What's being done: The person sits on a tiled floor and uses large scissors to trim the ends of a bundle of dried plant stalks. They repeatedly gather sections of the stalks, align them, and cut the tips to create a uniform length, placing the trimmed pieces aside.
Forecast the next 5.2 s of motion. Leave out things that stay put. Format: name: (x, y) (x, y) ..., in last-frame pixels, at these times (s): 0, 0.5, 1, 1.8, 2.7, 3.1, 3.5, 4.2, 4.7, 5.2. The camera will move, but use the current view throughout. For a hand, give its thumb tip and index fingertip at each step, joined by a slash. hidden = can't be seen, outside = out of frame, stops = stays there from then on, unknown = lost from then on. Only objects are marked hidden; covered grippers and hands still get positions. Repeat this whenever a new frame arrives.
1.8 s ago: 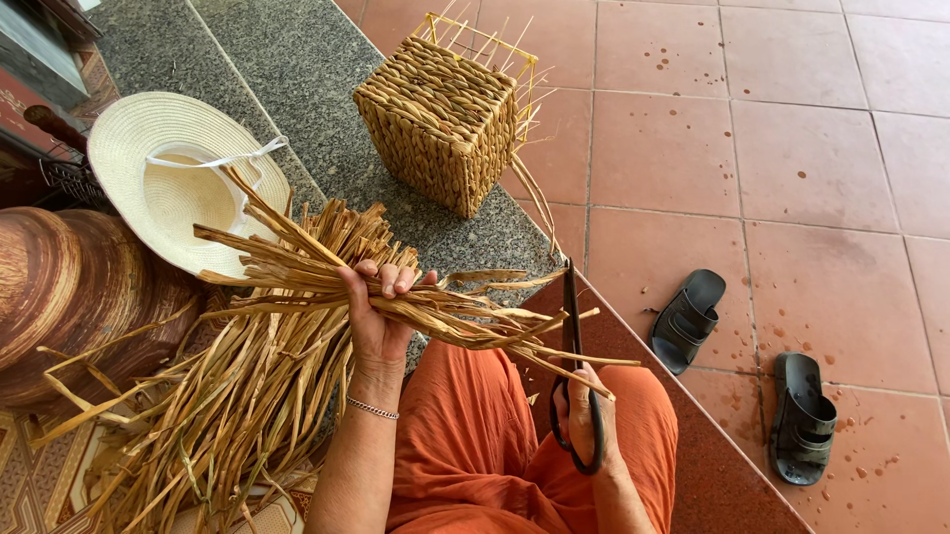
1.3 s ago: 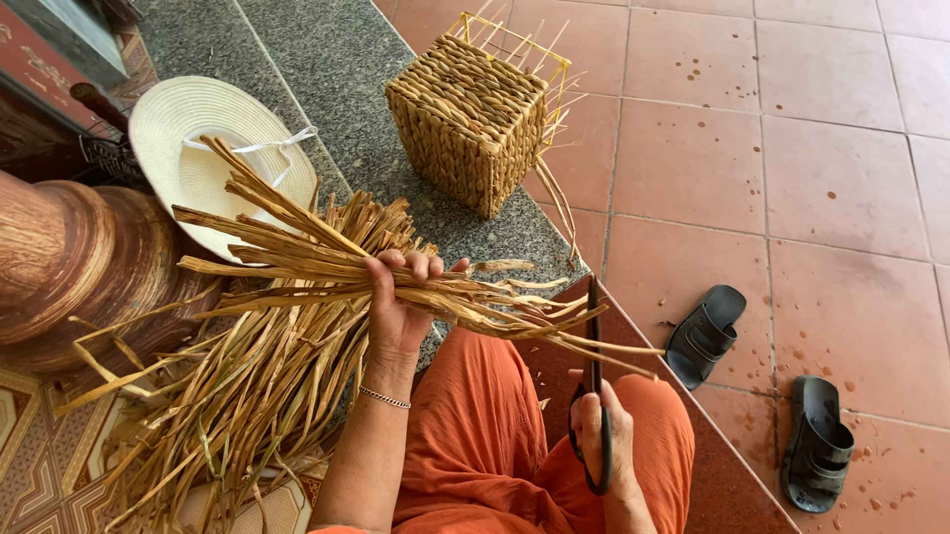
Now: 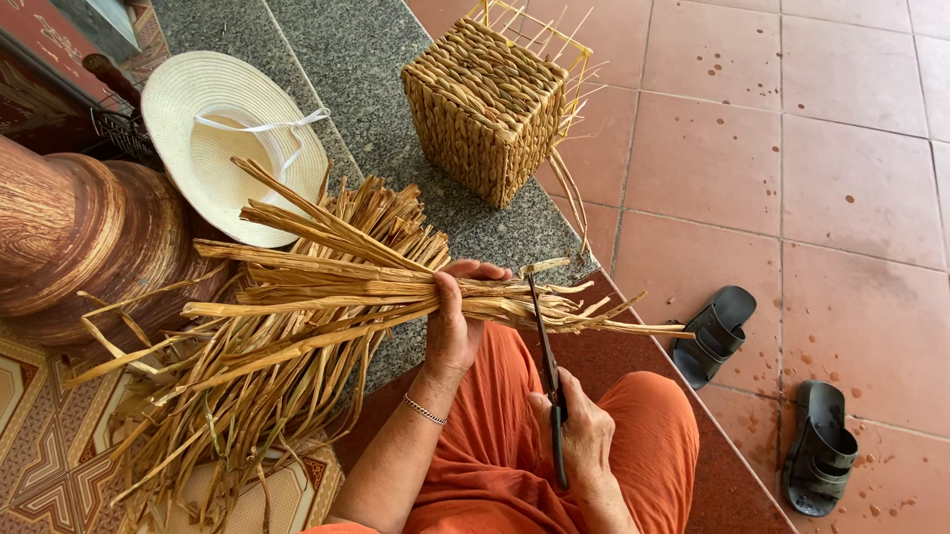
large black scissors: (551, 383) (596, 392) (593, 379) (585, 387) (569, 388) (606, 383) (588, 372) (588, 372) (600, 378) (622, 366)
bundle of dried stalks: (423, 294) (405, 275) (426, 278) (422, 274) (427, 280) (419, 278) (410, 285) (405, 284) (378, 285) (130, 268)
left hand: (439, 276)/(477, 267) (381, 259)/(417, 242) (387, 267)/(433, 254) (371, 250)/(400, 239) (383, 261)/(416, 249) (369, 256)/(402, 243) (354, 260)/(387, 250) (350, 260)/(382, 250) (335, 248)/(370, 243) (250, 300)/(240, 302)
right hand: (534, 393)/(558, 369) (586, 402)/(579, 380) (590, 385)/(581, 363) (581, 394)/(565, 373) (591, 387)/(542, 380) (622, 381)/(577, 372) (601, 372)/(570, 358) (595, 374)/(569, 360) (608, 375)/(574, 377) (645, 363)/(601, 363)

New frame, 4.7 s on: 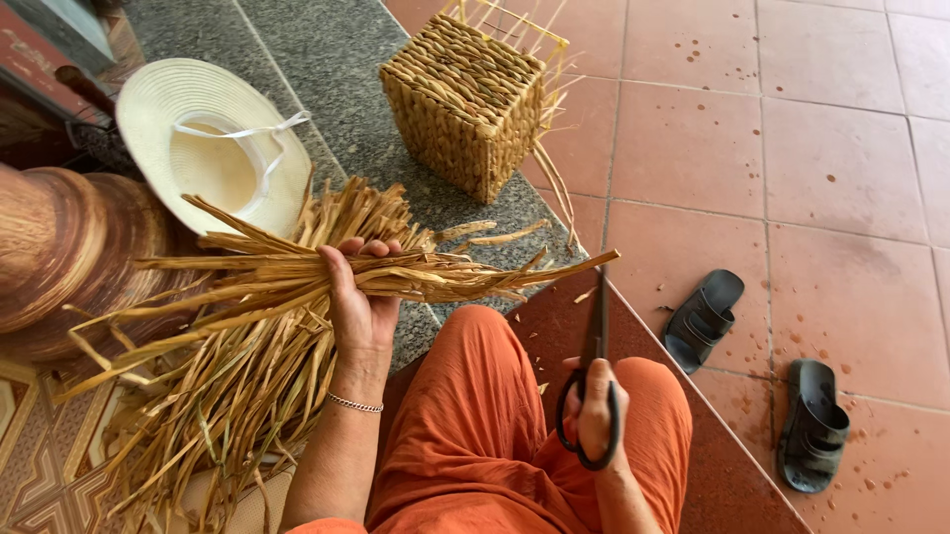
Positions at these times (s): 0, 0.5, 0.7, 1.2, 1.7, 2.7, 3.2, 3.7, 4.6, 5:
large black scissors: (595, 368) (617, 356) (632, 360) (596, 353) (581, 337) (602, 320) (571, 353) (540, 378) (584, 371) (546, 384)
bundle of dried stalks: (356, 276) outside (251, 381) (206, 396) (242, 466) (292, 474) stops
small bunch of dried stalks: hidden hidden hidden hidden hidden hidden (400, 286) (495, 336) stops
left hand: (323, 245)/(358, 239) (239, 300)/(230, 302) (325, 417)/(326, 383) (318, 376)/(314, 388) (326, 481)/(287, 436) (372, 325)/(356, 311) (419, 267)/(410, 270) (512, 335)/(516, 332) (506, 327)/(510, 325) (512, 324)/(519, 325)
right hand: (603, 364)/(569, 368) (640, 351)/(597, 353) (658, 350)/(615, 353) (613, 342)/(586, 349) (594, 328)/(572, 335) (597, 326)/(589, 321) (571, 360)/(559, 346) (540, 385)/(526, 369) (589, 370)/(559, 361) (549, 390)/(531, 374)

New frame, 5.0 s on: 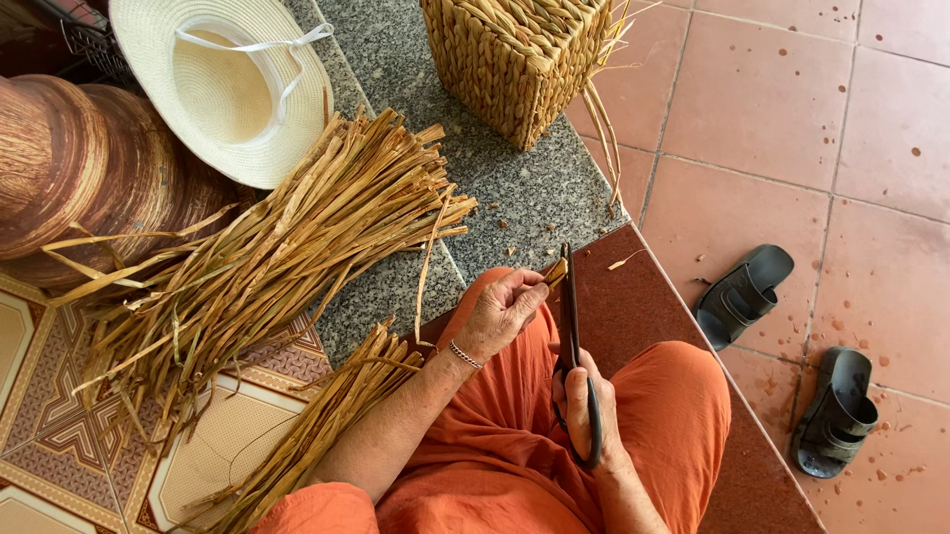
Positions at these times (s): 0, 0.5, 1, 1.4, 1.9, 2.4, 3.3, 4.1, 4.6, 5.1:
large black scissors: (573, 356) (611, 350) (604, 345) (594, 344) (598, 339) (597, 345) (601, 340) (575, 340) stops
small bunch of dried stalks: (522, 297) (510, 287) (433, 225) (469, 277) (415, 208) (371, 239) (400, 246) (487, 281) (510, 274) (522, 269)
left hand: (544, 290)/(550, 291) (526, 281)/(528, 278) (444, 228)/(436, 226) (487, 262)/(497, 249) (421, 180)/(437, 185) (390, 243)/(384, 250) (421, 252)/(411, 250) (499, 289)/(494, 284) (538, 277)/(531, 276) (546, 268)/(539, 271)
right hand: (577, 364)/(556, 343) (614, 355)/(584, 347) (601, 348)/(582, 340) (594, 350)/(573, 339) (601, 348)/(577, 333) (599, 347)/(576, 338) (605, 346)/(582, 336) (578, 348)/(560, 331) (573, 348)/(562, 342) (568, 346)/(551, 343)

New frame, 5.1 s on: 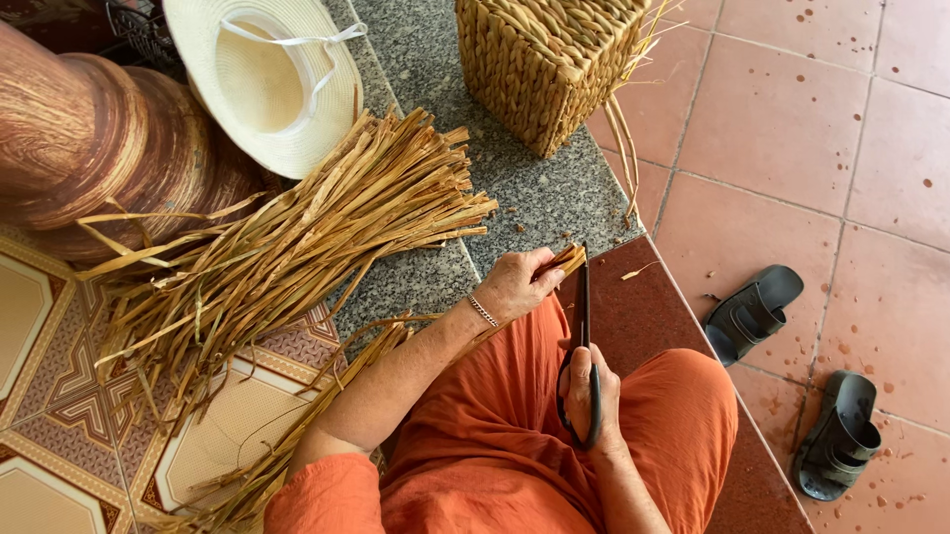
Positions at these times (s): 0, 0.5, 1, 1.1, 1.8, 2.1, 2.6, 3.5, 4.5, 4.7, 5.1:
large black scissors: (582, 346) (607, 338) (617, 334) (618, 335) (582, 343) (591, 346) (609, 344) (585, 340) (588, 346) (584, 348) (621, 343)
small bunch of dried stalks: (537, 271) (529, 277) (437, 228) (439, 229) (524, 258) (531, 274) (532, 281) (491, 241) (527, 277) (530, 274) (458, 234)
left hand: (561, 271)/(553, 273) (543, 280)/(541, 281) (451, 230)/(447, 230) (445, 229)/(447, 230) (548, 264)/(543, 259) (560, 277)/(557, 277) (550, 280)/(553, 281) (500, 252)/(493, 252) (560, 285)/(548, 280) (563, 282)/(552, 278) (484, 226)/(484, 216)
right hand: (582, 349)/(563, 346) (622, 338)/(582, 338) (627, 335)/(594, 330) (627, 335)/(594, 331) (582, 349)/(566, 333) (591, 350)/(575, 336) (620, 346)/(581, 342) (587, 343)/(567, 333) (583, 350)/(574, 340) (581, 353)/(571, 348) (629, 345)/(596, 337)

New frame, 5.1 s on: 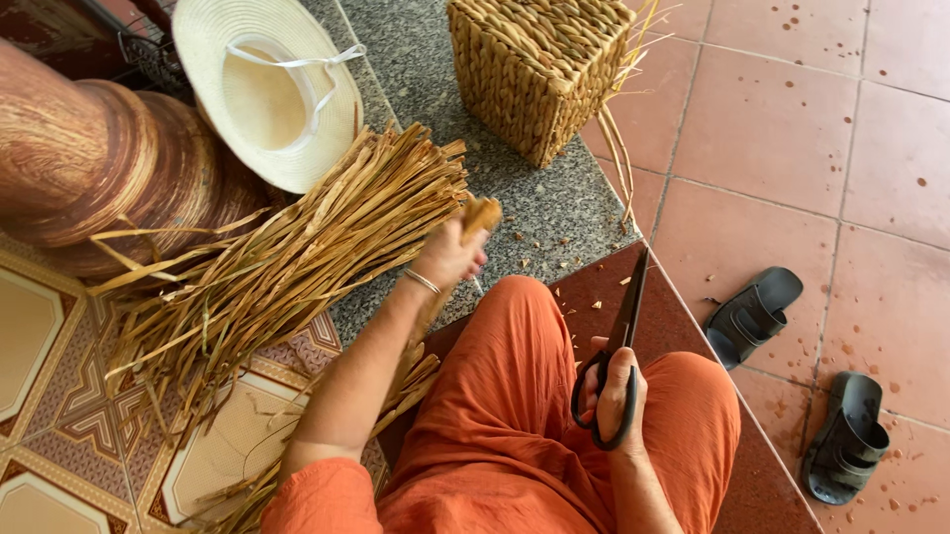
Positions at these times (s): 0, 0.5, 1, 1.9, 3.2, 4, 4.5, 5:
large black scissors: (619, 349) (597, 349) (574, 353) (580, 353) (573, 352) (574, 357) (606, 349) (597, 352)
small bunch of dried stalks: (457, 245) (439, 244) (498, 262) (523, 282) (501, 280) (508, 301) (457, 244) (466, 246)
left hand: (482, 236)/(483, 227) (446, 242)/(450, 240) (525, 271)/(516, 273) (553, 287)/(549, 286) (526, 283)/(528, 280) (536, 299)/(536, 296) (479, 248)/(471, 238) (486, 254)/(478, 250)
right hand: (627, 351)/(594, 343) (598, 354)/(575, 352) (575, 356)/(558, 345) (578, 356)/(569, 356) (573, 357)/(564, 343) (574, 358)/(558, 363) (607, 350)/(580, 347) (593, 352)/(574, 355)

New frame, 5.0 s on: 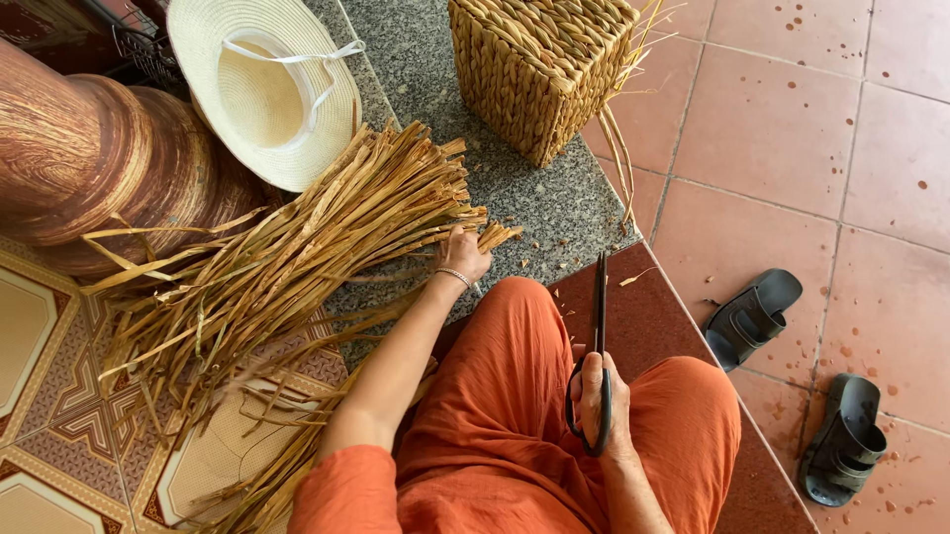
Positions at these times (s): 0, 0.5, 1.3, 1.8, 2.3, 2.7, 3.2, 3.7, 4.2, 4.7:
large black scissors: (598, 353) (573, 359) (587, 355) (580, 356) (575, 354) (583, 358) (608, 357) (594, 359) (597, 357) (600, 355)
small bunch of dried stalks: (468, 245) (492, 293) (467, 261) (407, 207) (471, 276) (492, 291) (497, 281) (419, 216) (412, 227) (446, 251)
left hand: (488, 253)/(479, 249) (515, 301)/(518, 298) (493, 273)/(485, 266) (416, 202)/(404, 188) (506, 289)/(503, 288) (524, 305)/(516, 305) (523, 284)/(521, 286) (431, 213)/(421, 204) (439, 229)/(432, 216) (451, 255)/(450, 260)
right hand: (595, 354)/(575, 356) (560, 366)/(576, 346) (574, 361)/(582, 343) (572, 361)/(579, 350) (582, 361)/(565, 341) (582, 363)/(575, 348) (613, 360)/(586, 360) (599, 358)/(572, 356) stops

